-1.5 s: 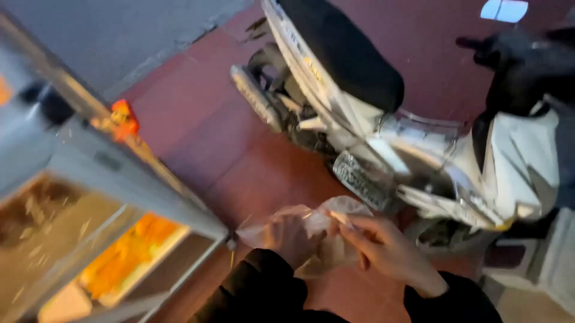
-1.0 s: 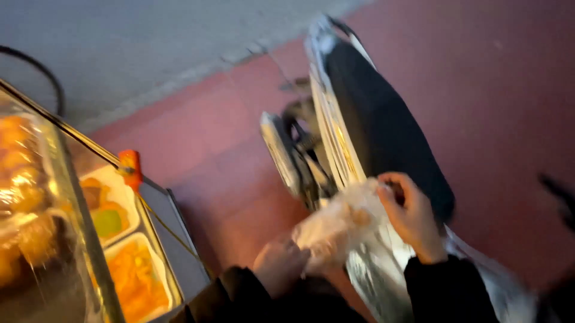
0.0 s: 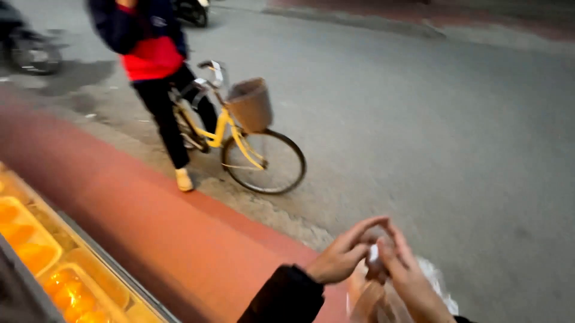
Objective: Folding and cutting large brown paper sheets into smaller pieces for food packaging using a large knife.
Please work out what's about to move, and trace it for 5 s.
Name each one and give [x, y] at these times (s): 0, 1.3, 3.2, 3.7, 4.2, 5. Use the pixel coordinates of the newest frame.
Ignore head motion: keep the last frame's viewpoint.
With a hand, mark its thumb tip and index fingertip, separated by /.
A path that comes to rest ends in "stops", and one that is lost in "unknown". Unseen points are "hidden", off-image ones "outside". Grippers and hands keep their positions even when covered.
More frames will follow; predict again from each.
clear plastic bag of food: [395, 292] [124, 73] [104, 30] stops
blue banknotes: hidden hidden [105, 7] [105, 7] [105, 7] [119, 47]
left hand: [367, 250]/[387, 221] [129, 91]/[125, 93] [122, 84]/[132, 79] unknown
right hand: [383, 242]/[380, 221] [129, 79]/[137, 82] [125, 92]/[130, 89] [145, 87]/[157, 98] [142, 82]/[154, 88] [140, 84]/[140, 90]

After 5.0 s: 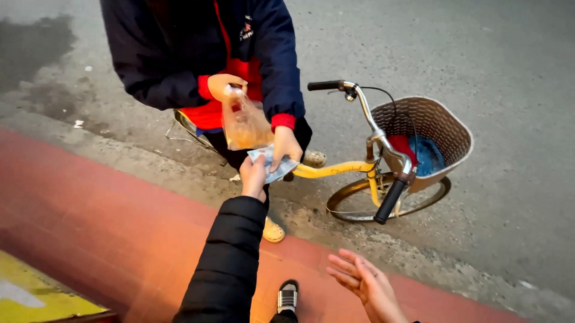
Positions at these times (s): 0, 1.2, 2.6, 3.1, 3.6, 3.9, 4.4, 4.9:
blue banknotes: [273, 164] outside outside outside outside outside outside outside
left hand: [261, 155]/[263, 153] [13, 213]/outside outside outside outside outside outside outside
right hand: [357, 254]/[340, 250] [86, 197]/[76, 219] outside outside outside outside outside outside

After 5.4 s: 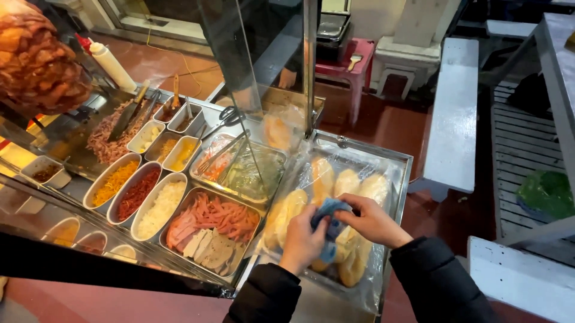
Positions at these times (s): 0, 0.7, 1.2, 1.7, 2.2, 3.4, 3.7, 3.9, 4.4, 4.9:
blue banknotes: [330, 220] [335, 214] [350, 221] [347, 238] [407, 261] [434, 113] [389, 93] [378, 88] [336, 92] [251, 117]
left hand: [328, 217]/[325, 221] [328, 217]/[328, 221] [339, 244]/[338, 243] [343, 238]/[337, 242] [388, 241]/[389, 249] [437, 93]/[435, 95] [393, 91]/[386, 92] [381, 84]/[381, 89] [335, 87]/[332, 89] [257, 113]/[258, 114]
right hand: [334, 212]/[330, 213] [333, 198]/[317, 205] [350, 201]/[341, 205] [342, 239]/[336, 235] [445, 272]/[451, 283] [435, 119]/[423, 123] [397, 90]/[382, 95] [383, 84]/[373, 90] [362, 77]/[358, 79] [329, 28]/[326, 32]

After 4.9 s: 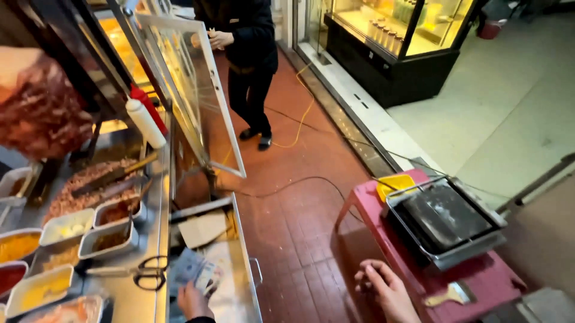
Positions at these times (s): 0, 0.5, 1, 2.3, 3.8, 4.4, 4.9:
metal cash drawer: [216, 265] [216, 265] [211, 278] [177, 222] stops
white-framed glass cabinet door: [193, 94] [193, 94] [193, 94] [193, 94] outside [173, 35] [167, 36]
left hand: [193, 280]/[194, 281] [295, 283]/[297, 282] [264, 272]/[264, 267] [248, 170]/[246, 165] outside [203, 40]/[200, 43] [194, 41]/[194, 44]
right hand: [364, 271]/[359, 269] [287, 165]/[275, 164] [257, 200]/[252, 205] [227, 151]/[218, 154] [241, 33]/[238, 37] [180, 29]/[179, 34] [161, 38]/[166, 44]

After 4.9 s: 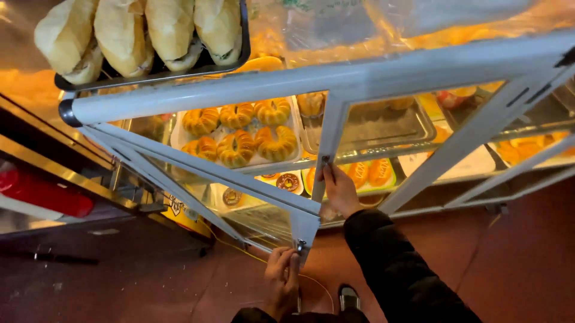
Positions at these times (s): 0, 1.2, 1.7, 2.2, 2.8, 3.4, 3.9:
white-framed glass cabinet door: [220, 197] [245, 173] [238, 187] [238, 187] hidden hidden hidden
white-framed glass cabinet door: [404, 148] [420, 141] [344, 230] hidden hidden hidden hidden
left hand: [294, 256]/[300, 252] [313, 178]/[318, 186] outside outside outside unknown
right hand: [326, 167]/[319, 179] [328, 168]/[321, 178] outside outside outside unknown

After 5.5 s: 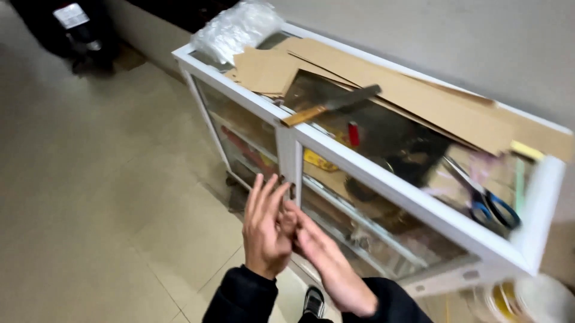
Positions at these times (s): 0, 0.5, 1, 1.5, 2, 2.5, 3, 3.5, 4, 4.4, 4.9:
large knife with wooden handle: [331, 105] [331, 105] [331, 105] [331, 105] [331, 105] [341, 105] [322, 96] [258, 78] stops
long brown paper strip: [404, 88] [404, 88] [404, 88] [404, 88] [404, 88] [404, 88] [404, 88] [386, 92] [387, 90] [344, 98] [326, 76]
left hand: [289, 221]/[287, 186] [225, 122]/[221, 118] [246, 77]/[253, 77] [255, 72]/[264, 73] [267, 66]/[277, 70] [329, 114]/[321, 98] [307, 115]/[309, 94] [256, 96]/[251, 82] [310, 90]/[315, 90] [331, 80]/[341, 86] [321, 59]/[336, 63]

